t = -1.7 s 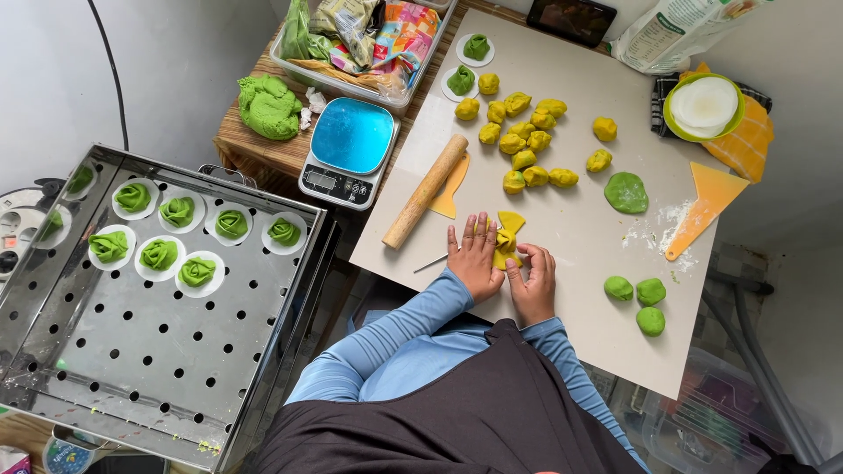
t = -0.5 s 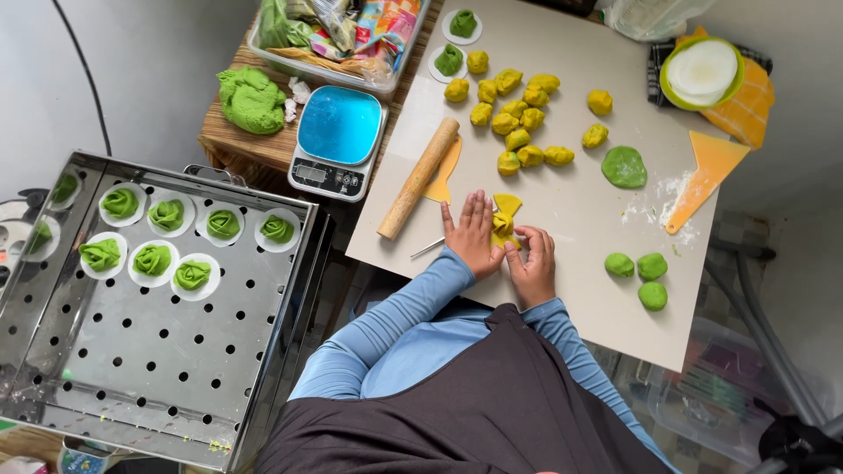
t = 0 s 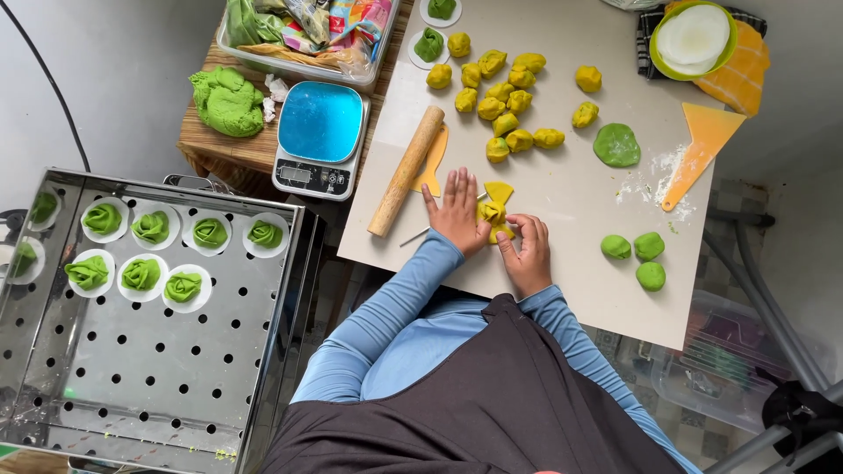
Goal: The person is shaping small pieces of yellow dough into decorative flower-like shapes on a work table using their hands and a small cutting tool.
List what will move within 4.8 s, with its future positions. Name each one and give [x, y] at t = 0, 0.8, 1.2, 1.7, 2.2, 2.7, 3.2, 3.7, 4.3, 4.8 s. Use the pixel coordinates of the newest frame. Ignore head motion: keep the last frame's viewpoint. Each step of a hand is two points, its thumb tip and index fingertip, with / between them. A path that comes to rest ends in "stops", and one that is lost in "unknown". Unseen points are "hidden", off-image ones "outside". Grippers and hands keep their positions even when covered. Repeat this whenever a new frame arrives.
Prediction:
thin metal rod: [420, 236] [467, 213] [461, 216] [468, 215] [485, 227] [472, 226] [477, 227] [467, 228] [464, 237] [460, 233]
left hand: [482, 225]/[473, 177] [459, 231]/[467, 218] [456, 235]/[449, 224] [468, 213]/[458, 198] [471, 241]/[485, 197] [458, 256]/[467, 209] [469, 249]/[484, 199] [454, 258]/[471, 209] [453, 258]/[474, 211] [448, 261]/[464, 214]
right hand: [500, 232]/[509, 221] [498, 232]/[507, 220] [491, 243]/[497, 233] [488, 250]/[490, 240] [494, 248]/[494, 240] [485, 254]/[484, 246] [485, 254]/[484, 245] [462, 258]/[461, 250] [463, 261]/[465, 247] [463, 259]/[467, 247]

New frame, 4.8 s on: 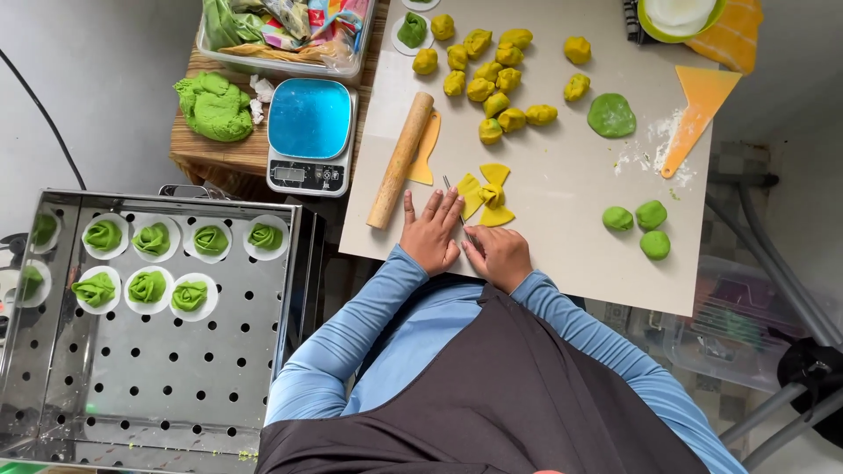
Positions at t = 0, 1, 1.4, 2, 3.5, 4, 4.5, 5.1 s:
thin metal rod: [460, 217] [466, 218] [458, 219] [471, 220] [473, 216] [476, 206] stops
left hand: [450, 246]/[462, 198] [468, 241]/[471, 192] [468, 248]/[457, 200] [490, 237]/[479, 187] [496, 245]/[481, 180] [489, 230]/[483, 182] [482, 196]/[485, 179] [475, 184]/[474, 181]
right hand: [466, 243]/[469, 231] [472, 243]/[471, 230] [465, 247]/[462, 230] [481, 239]/[476, 219] [472, 247]/[475, 213] [473, 240]/[475, 223] [467, 239]/[472, 222] [462, 240]/[462, 224]

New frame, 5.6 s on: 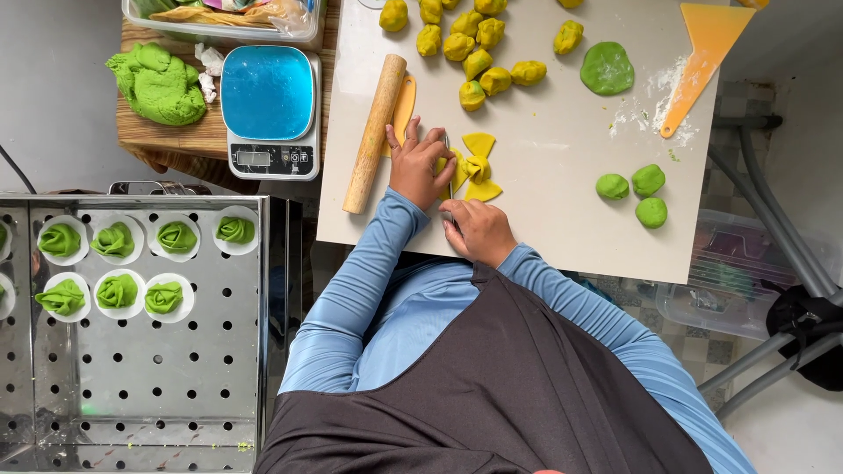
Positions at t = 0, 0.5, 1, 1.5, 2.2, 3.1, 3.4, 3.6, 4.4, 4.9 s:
thin metal rod: [449, 182] [447, 182] [444, 189] [454, 197] [444, 200] [445, 189] [451, 198] [450, 208] [514, 149] [530, 146]
left hand: [451, 160]/[448, 158] [447, 161]/[443, 160] [445, 172]/[444, 166] [459, 173]/[467, 144] [442, 173]/[439, 144] [425, 170]/[431, 150] [422, 168]/[425, 153] [423, 169]/[425, 153] [450, 177]/[444, 144] [444, 190]/[440, 145]
right hand: [446, 223]/[444, 207] [446, 224]/[442, 207] [447, 224]/[443, 209] [449, 223]/[449, 216] [444, 227]/[447, 218] [456, 231]/[450, 212] [465, 231]/[478, 225] [472, 227]/[477, 227] [534, 191]/[543, 195] [531, 186]/[541, 197]

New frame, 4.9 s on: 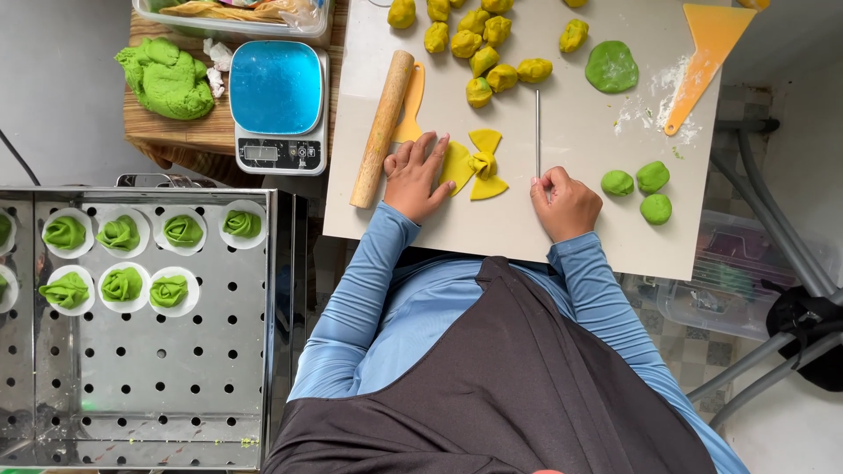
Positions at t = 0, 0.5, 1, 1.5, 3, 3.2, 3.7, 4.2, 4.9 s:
yellow dough flower: [479, 165] [477, 163] [477, 164] [477, 164] [471, 162] [465, 158] stops
left hand: [451, 183]/[448, 138] [446, 184]/[447, 138] [440, 183]/[447, 140] [438, 180]/[449, 145] [441, 186]/[441, 185] [438, 185]/[432, 188] [437, 182]/[432, 186] [440, 181]/[436, 184] [450, 169]/[440, 192]
right hand: [538, 180]/[548, 191] [536, 179]/[547, 190] [537, 178]/[545, 191] [537, 179]/[546, 190] [451, 208]/[456, 194] [446, 196]/[451, 188] [445, 197]/[452, 191] [448, 192]/[453, 189] [459, 178]/[466, 178]

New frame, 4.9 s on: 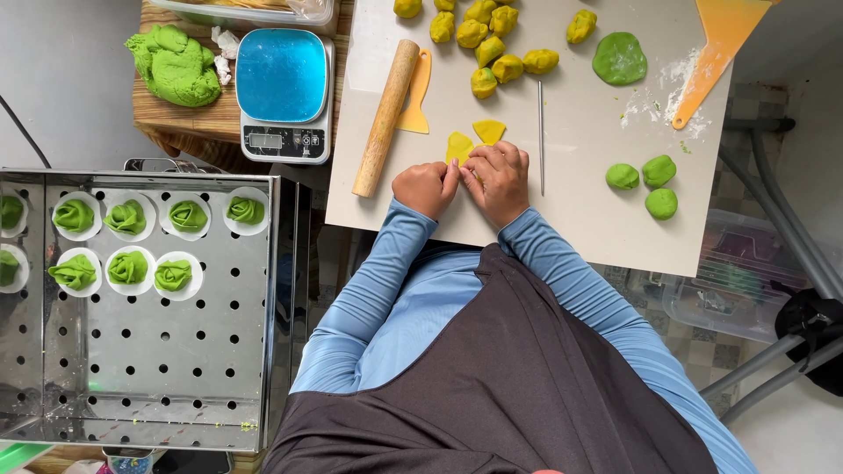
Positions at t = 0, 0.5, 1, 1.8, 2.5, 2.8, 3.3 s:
yellow dough flower: [470, 145] [471, 151] [474, 151] [476, 152] [475, 151] [473, 155] [479, 170]
left hand: [452, 160]/[442, 182] [457, 144]/[456, 172] [462, 149]/[459, 164] [464, 146]/[458, 165] [467, 155]/[457, 158] stops
right hand: [461, 168]/[468, 169] [468, 166]/[474, 169] [462, 173]/[475, 167] [472, 168]/[480, 168] [472, 173]/[477, 173] [478, 148]/[480, 151] [465, 139]/[459, 146]

